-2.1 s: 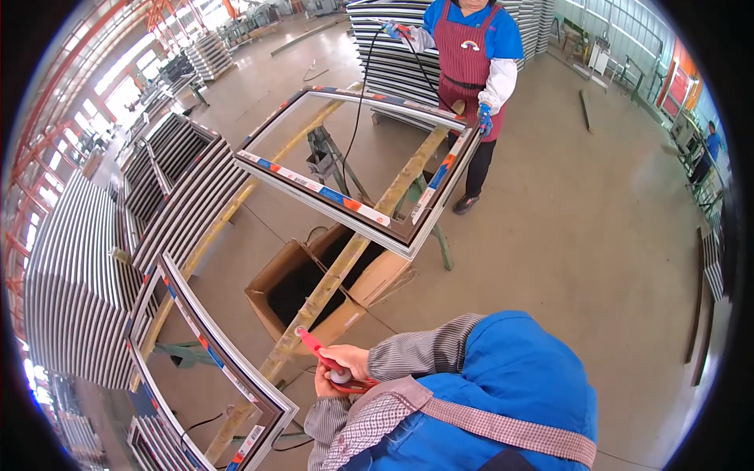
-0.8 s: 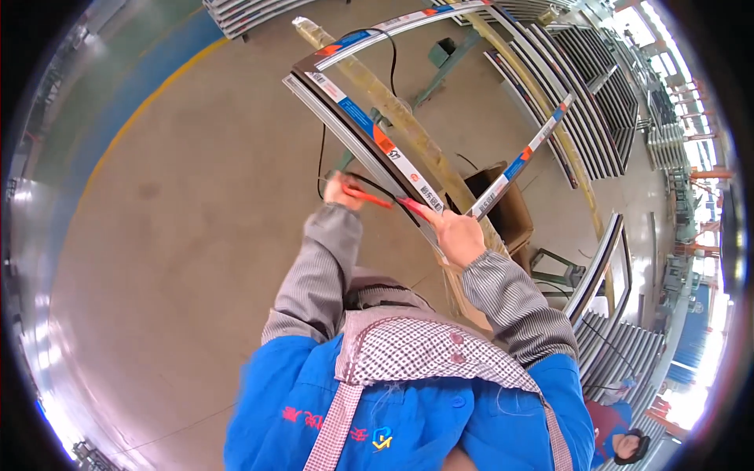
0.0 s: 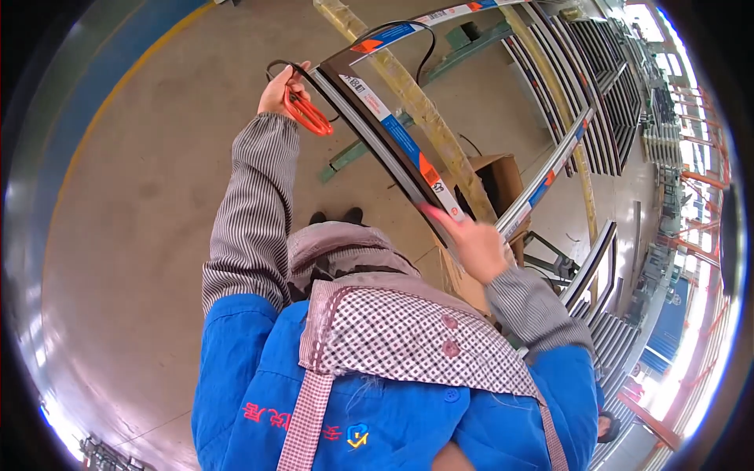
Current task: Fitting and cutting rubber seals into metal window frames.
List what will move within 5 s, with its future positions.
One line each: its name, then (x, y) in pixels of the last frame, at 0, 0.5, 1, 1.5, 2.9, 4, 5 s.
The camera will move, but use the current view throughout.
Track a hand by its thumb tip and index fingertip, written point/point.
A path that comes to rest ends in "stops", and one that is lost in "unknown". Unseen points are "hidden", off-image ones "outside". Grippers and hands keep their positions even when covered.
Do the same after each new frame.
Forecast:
red seal roller tool: (441, 219) (390, 153) (335, 86) (462, 269) (336, 160) (365, 58) (374, 56)
orange-handled scissors: (305, 112) (284, 80) (287, 92) (271, 101) (394, 18) outside (280, 15)
black rubber seal strip: (318, 89) (309, 75) (314, 77) (315, 81) (439, 41) outside (337, 54)
left hand: (289, 67)/(305, 66) (277, 41)/(289, 42) (301, 55)/(303, 57) (290, 63)/(295, 66) (380, 52)/(388, 55) outside (302, 65)/(291, 72)
right hand: (461, 230)/(434, 209) (416, 167)/(383, 140) (358, 101)/(334, 78) (469, 287)/(469, 272) (331, 134)/(330, 134) (347, 61)/(356, 67) (282, 23)/(284, 8)

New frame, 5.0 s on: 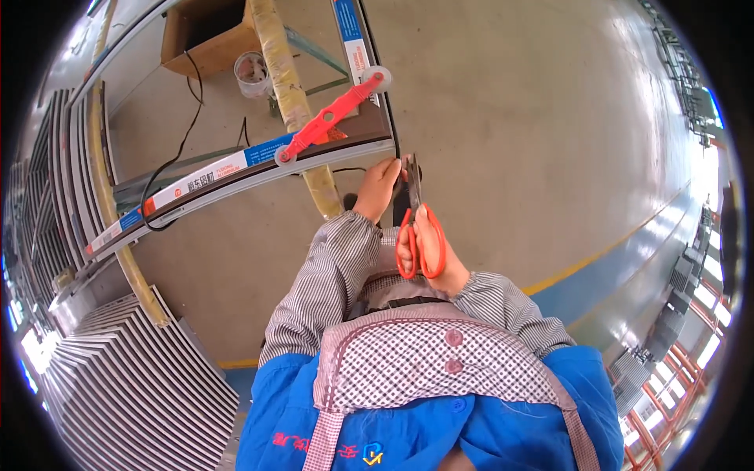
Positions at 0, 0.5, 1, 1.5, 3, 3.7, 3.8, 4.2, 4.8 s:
orange-handled scissors: (418, 226) (403, 222) (405, 222) (466, 202) (437, 193) (430, 186) (433, 186) (384, 167) (341, 204)
black rubber seal strip: (348, 170) (349, 171) (352, 169) (355, 162) (350, 174) (346, 173) (346, 173) (351, 184) (256, 198)
left hand: (396, 161)/(407, 163) (405, 162)/(411, 163) (410, 158)/(411, 164) (404, 165)/(407, 154) (389, 171)/(395, 161) (395, 141)/(399, 146) (395, 139)/(397, 147) (401, 158)/(398, 166) (360, 159)/(347, 160)
right hand: (422, 209)/(407, 240) (415, 191)/(391, 229) (405, 196)/(395, 233) (460, 195)/(465, 221) (442, 192)/(442, 176) (389, 124)/(399, 129) (391, 123)/(400, 134) (397, 140)/(403, 148) (390, 147)/(396, 152)

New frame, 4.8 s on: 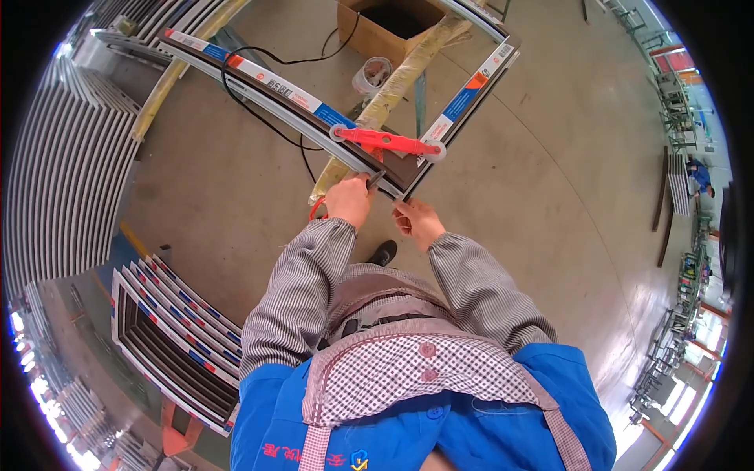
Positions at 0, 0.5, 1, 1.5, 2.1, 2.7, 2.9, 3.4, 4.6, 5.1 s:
red seal roller tool: (388, 141) (388, 141) (388, 141) (388, 141) (398, 181) (400, 196) (317, 126) (261, 86) (199, 20) (211, 66)
orange-handled scissors: (332, 203) (330, 199) (380, 252) (390, 249) (299, 257) (297, 154) (299, 150) (264, 122) (108, 104) (155, 57)
black rubber seal strip: (292, 139) (292, 140) (352, 187) (354, 187) (293, 227) (247, 120) (247, 112) (231, 90) (141, 85) (179, 45)
left hand: (374, 189)/(366, 182) (375, 186)/(366, 177) (388, 200)/(384, 207) (369, 202)/(375, 208) (261, 236)/(272, 232) (274, 106)/(271, 107) (285, 101)/(284, 103) (242, 85)/(245, 86) (100, 77)/(105, 77) (151, 33)/(155, 35)
right hand: (399, 203)/(398, 211) (391, 192)/(394, 205) (412, 198)/(411, 209) (423, 211)/(424, 194) (429, 204)/(405, 177) (423, 204)/(401, 189) (341, 130)/(312, 119) (270, 84)/(262, 82) (207, 20)/(201, 15) (228, 66)/(211, 62)

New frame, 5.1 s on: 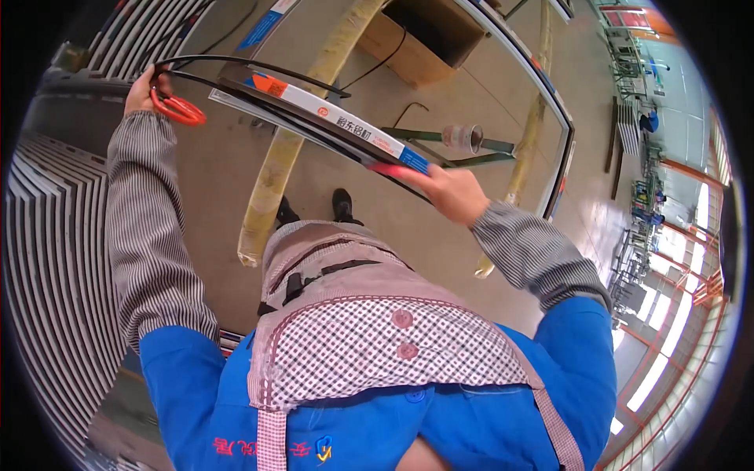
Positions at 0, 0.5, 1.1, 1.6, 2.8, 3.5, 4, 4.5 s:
red seal roller tool: (403, 175) (300, 117) (227, 90) (274, 106) (459, 307) (475, 247) (327, 127) (327, 67)
orange-handled scissors: (174, 107) (188, 110) (203, 109) (195, 147) (310, 186) (290, 249) (143, 295) (80, 194)
black rubber seal strip: (200, 78) (213, 74) (219, 69) (217, 86) (323, 95) (207, 116) (207, 116) (223, 108)
left hand: (152, 64)/(163, 67) (171, 58)/(181, 56) (184, 63)/(190, 64) (182, 99)/(192, 98) (321, 137)/(318, 144) (311, 186)/(314, 193) (142, 240)/(149, 243) (92, 143)/(98, 144)
right hand: (437, 186)/(404, 171) (332, 125)/(297, 113) (255, 90)/(232, 83) (297, 106)/(273, 100) (459, 322)/(463, 312) (464, 261)/(474, 258) (300, 131)/(304, 132) (306, 62)/(309, 66)

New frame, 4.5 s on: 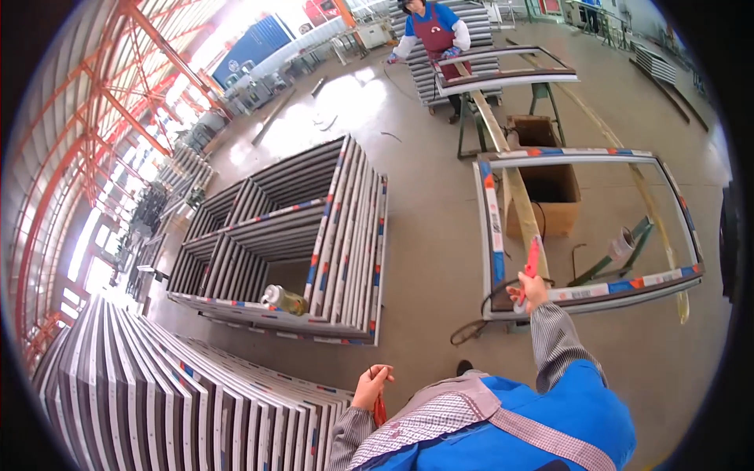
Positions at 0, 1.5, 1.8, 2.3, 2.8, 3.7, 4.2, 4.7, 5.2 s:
red seal roller tool: (530, 268) (537, 259) (536, 263) (560, 243) (538, 266) (544, 274) (544, 273) (541, 269) (545, 275)
black rubber seal strip: (471, 327) (468, 294) (481, 299) (469, 290) (478, 292) (473, 285) (476, 304) (470, 286) (475, 297)
left hand: (385, 370)/(390, 371) (359, 326)/(355, 330) (363, 326)/(361, 328) (367, 293)/(363, 293) (380, 302)/(376, 302) (369, 322)/(365, 326) (363, 318)/(359, 323) (365, 321)/(363, 325) (369, 320)/(366, 324)
right hand: (520, 273)/(521, 274) (523, 264)/(529, 266) (522, 270)/(525, 269) (547, 241)/(546, 244) (522, 266)/(525, 268) (532, 272)/(534, 274) (532, 271)/(533, 273) (530, 267)/(531, 269) (535, 271)/(536, 274)

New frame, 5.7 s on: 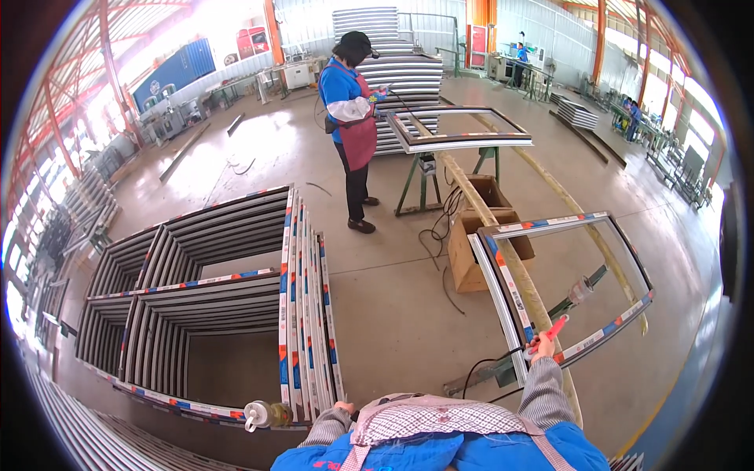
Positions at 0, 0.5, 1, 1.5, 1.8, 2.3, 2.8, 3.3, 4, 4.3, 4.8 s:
red seal roller tool: (553, 332) (554, 334) (553, 334) (554, 333) (554, 333) (553, 333) (553, 334) (557, 331) (549, 332) (552, 334) (424, 380)
orange-handled scissors: hidden hidden (351, 397) (352, 399) (351, 398) (351, 396) (350, 396) (353, 391) (350, 396) (353, 394) (397, 378)
black rubber seal strip: (481, 361) (477, 362) (483, 365) (469, 363) (473, 366) (483, 363) (477, 363) (478, 361) (473, 361) (479, 362) (456, 347)
left hand: (351, 406)/(346, 409) (352, 403)/(346, 406) (355, 401)/(349, 403) (357, 404)/(351, 407) (356, 403)/(349, 406) (357, 401)/(350, 403) (355, 399)/(349, 402) (358, 398)/(352, 401) (357, 401)/(350, 403) (359, 399)/(353, 402) (447, 353)/(453, 364)
right hand: (542, 332)/(542, 333) (543, 333)/(543, 334) (542, 334)/(543, 334) (545, 331)/(542, 336) (545, 331)/(544, 334) (543, 332)/(542, 334) (543, 333)/(542, 335) (546, 331)/(546, 334) (540, 331)/(540, 333) (542, 333)/(542, 334) (428, 396)/(427, 380)

